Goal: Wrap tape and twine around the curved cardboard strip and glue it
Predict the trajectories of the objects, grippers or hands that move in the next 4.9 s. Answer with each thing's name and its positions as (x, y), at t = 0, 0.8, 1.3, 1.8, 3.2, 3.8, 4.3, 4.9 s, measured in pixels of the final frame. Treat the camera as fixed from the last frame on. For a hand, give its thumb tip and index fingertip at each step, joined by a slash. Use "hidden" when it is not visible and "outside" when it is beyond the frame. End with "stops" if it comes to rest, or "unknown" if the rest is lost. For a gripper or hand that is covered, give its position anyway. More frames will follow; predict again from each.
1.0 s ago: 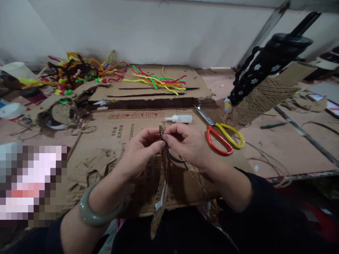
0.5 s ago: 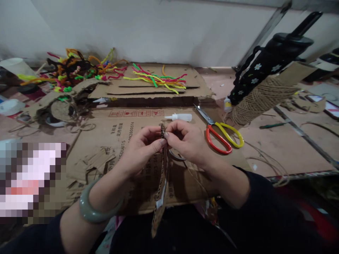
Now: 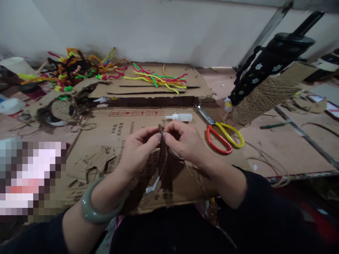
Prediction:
curved cardboard strip with tape and twine: (160, 168) (160, 165) (162, 162) (167, 171) (170, 171) (173, 181) (168, 168) (166, 171)
left hand: (162, 134)/(161, 130) (159, 134)/(160, 136) (161, 132)/(161, 136) (162, 136)/(161, 139) (159, 136)/(157, 143) (164, 136)/(166, 126) (165, 134)/(164, 128) (165, 134)/(164, 129)
right hand: (165, 134)/(165, 138) (163, 135)/(162, 139) (169, 128)/(164, 129) (161, 135)/(158, 134) (159, 133)/(157, 132) (161, 128)/(169, 130) (163, 129)/(163, 130) (165, 129)/(162, 132)

